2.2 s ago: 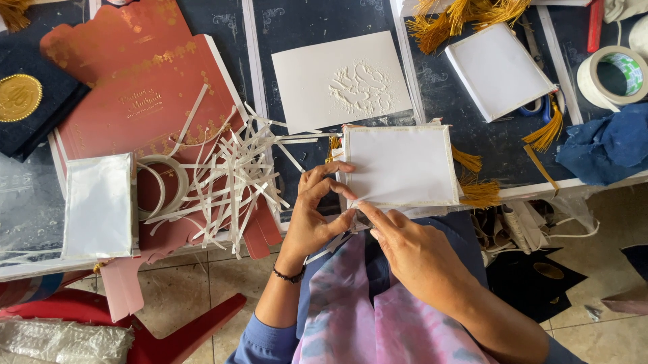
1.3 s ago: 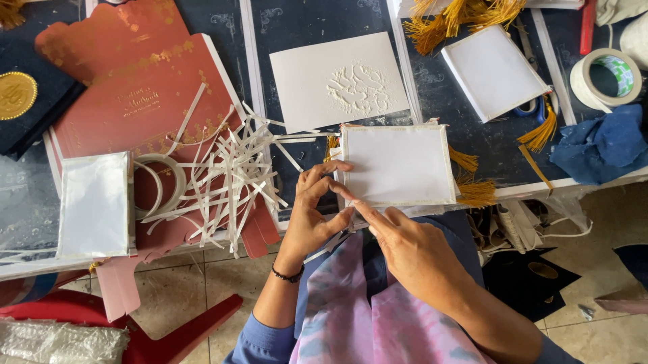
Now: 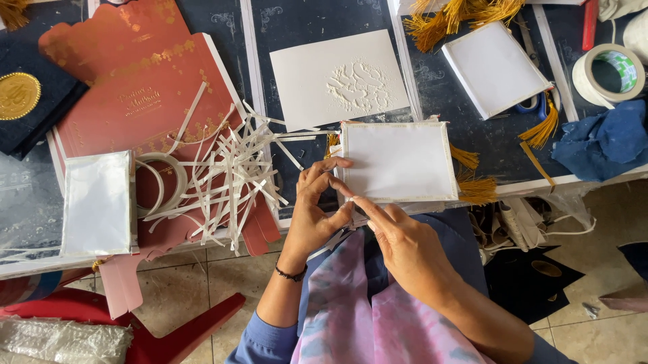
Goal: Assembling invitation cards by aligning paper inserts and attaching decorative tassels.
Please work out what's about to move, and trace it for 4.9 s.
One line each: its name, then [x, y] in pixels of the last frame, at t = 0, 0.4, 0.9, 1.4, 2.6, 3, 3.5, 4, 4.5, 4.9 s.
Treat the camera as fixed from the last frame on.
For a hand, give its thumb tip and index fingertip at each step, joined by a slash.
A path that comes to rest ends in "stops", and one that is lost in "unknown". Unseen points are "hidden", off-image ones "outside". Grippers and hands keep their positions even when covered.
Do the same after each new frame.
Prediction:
white booklet with taped edges and gold tassel: [398, 162] [397, 162] [396, 161] [394, 161] [384, 162] [385, 163] stops
pink utility knife: hidden hidden [429, 205] [443, 206] [474, 176] [476, 175] [476, 175] [481, 196] [473, 204] [469, 204]
left hand: [352, 202]/[348, 200] [352, 203]/[349, 201] [350, 204]/[349, 200] [364, 219]/[364, 193] [435, 194]/[435, 194] [450, 194]/[447, 198] [452, 199]/[451, 200] [456, 199]/[454, 201] [458, 203]/[453, 202] [450, 195]/[445, 200]
right hand: [374, 226]/[354, 195] [374, 226]/[365, 189] [431, 226]/[433, 190] [447, 227]/[446, 192] [450, 189]/[450, 183] [449, 191]/[450, 184] [450, 191]/[453, 181] [485, 204]/[474, 199] [480, 213]/[473, 210] [477, 215]/[468, 211]

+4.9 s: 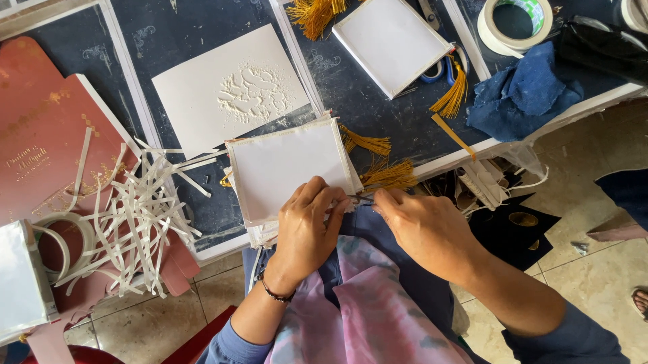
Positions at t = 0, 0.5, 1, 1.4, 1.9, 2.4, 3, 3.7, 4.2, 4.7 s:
pink utility knife: [371, 200] [371, 192] [316, 193] [271, 214] [264, 218] [261, 220] [318, 183] [382, 141] stops
left hand: [344, 197]/[341, 203] [302, 185]/[302, 192] [196, 253]/[200, 257] [220, 244]/[209, 242] [240, 239]/[241, 250] [228, 227]/[232, 240] [121, 238]/[33, 240] [244, 227]/[230, 208] [246, 237]/[232, 218] [213, 207]/[214, 198]
right hand: [384, 209]/[377, 205] [388, 203]/[382, 206] [325, 201]/[332, 200] [279, 222]/[295, 216] [277, 220]/[293, 223] [296, 219]/[289, 229] [340, 147]/[342, 143] [335, 172]/[340, 165] [339, 172]/[337, 159] [275, 124]/[260, 98]

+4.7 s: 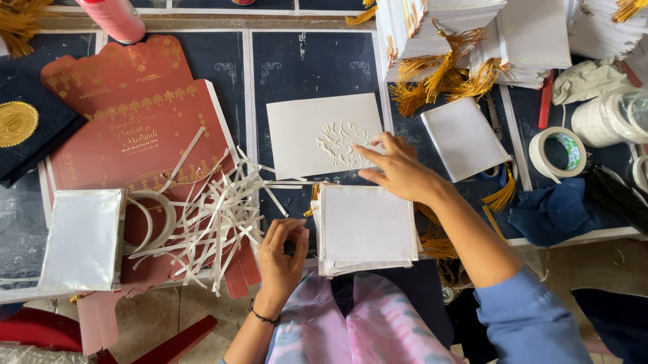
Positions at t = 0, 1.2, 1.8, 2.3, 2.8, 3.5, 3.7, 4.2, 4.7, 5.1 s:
left hand: [304, 230]/[305, 223] [307, 245]/[325, 237] [304, 241]/[327, 239] [303, 240]/[326, 238] [307, 239]/[327, 238] [308, 238]/[330, 237] [308, 239]/[330, 237] stops
right hand: [363, 174]/[353, 149] [355, 290]/[336, 254] [350, 284]/[323, 257] [405, 270]/[391, 240] [390, 158]/[370, 140] [444, 249]/[423, 226] [427, 282]/[416, 256] [430, 280]/[416, 257] [436, 283]/[423, 263] [402, 192]/[391, 172]

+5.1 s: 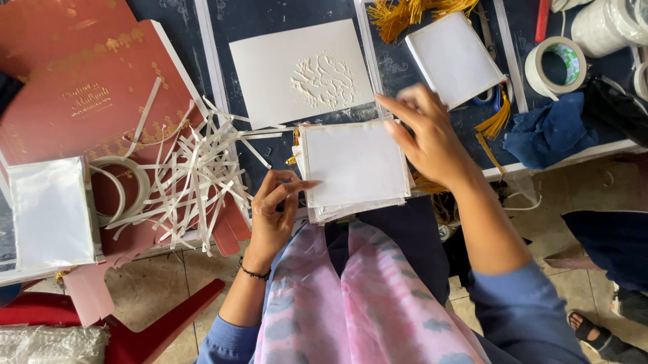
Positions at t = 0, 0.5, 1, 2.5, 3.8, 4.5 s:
right hand: [388, 123]/[375, 102] [331, 90]/[303, 95] [389, 142]/[370, 146] [420, 211]/[411, 190] [418, 196]/[392, 183] [372, 213]/[353, 198]

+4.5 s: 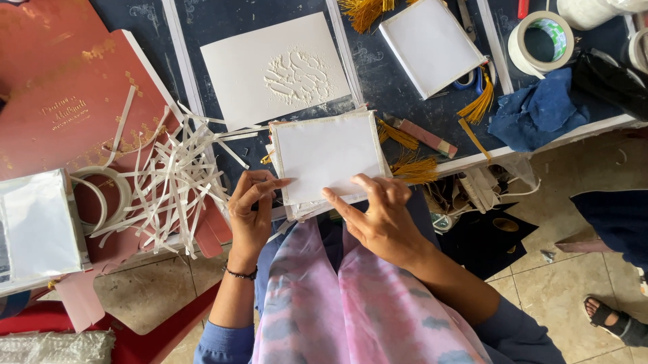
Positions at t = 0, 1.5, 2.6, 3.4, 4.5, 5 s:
white booklet with taped edges and gold tassel: [329, 159] [334, 159] [331, 154] [332, 152] [458, 34] [454, 38]
pink utility knife: [424, 136] [424, 136] [424, 136] [424, 136] [424, 136] [407, 127]
white booklet with taped edges and gold tassel: hidden hidden hidden hidden [338, 146] [331, 157]
left hand: [264, 186]/[287, 180] [304, 212]/[288, 179] [286, 180]/[282, 161] [286, 196]/[298, 171] [325, 197]/[330, 189] [320, 140]/[321, 120]
right hand: [348, 208]/[325, 194] [367, 212]/[364, 187] [401, 185]/[393, 175] [422, 149]/[393, 155] [469, 62]/[473, 53] [406, 133]/[409, 117]

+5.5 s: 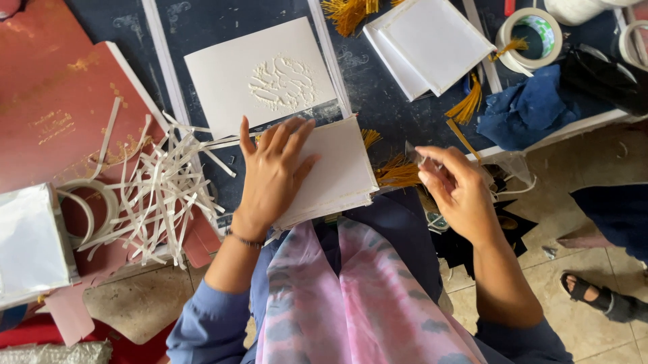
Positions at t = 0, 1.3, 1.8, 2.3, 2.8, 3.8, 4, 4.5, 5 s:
pink utility knife: [426, 163] hidden [378, 197] [382, 197] [386, 197] [395, 168] [397, 158] [393, 181] [386, 185]
left hand: [316, 153]/[313, 124] [328, 216]/[351, 198] [327, 216]/[368, 196] [345, 213]/[356, 196] [367, 192]/[360, 191] [370, 188]/[364, 193] [374, 192]/[361, 195] [374, 188]/[364, 196] [371, 189]/[367, 195]
right hand: [425, 172]/[419, 152] [393, 213]/[373, 185] [389, 206]/[372, 185] [389, 206]/[378, 181] [392, 212]/[382, 182] [369, 175]/[373, 175] [388, 166]/[387, 162] [399, 189]/[392, 186] [409, 194]/[392, 187]

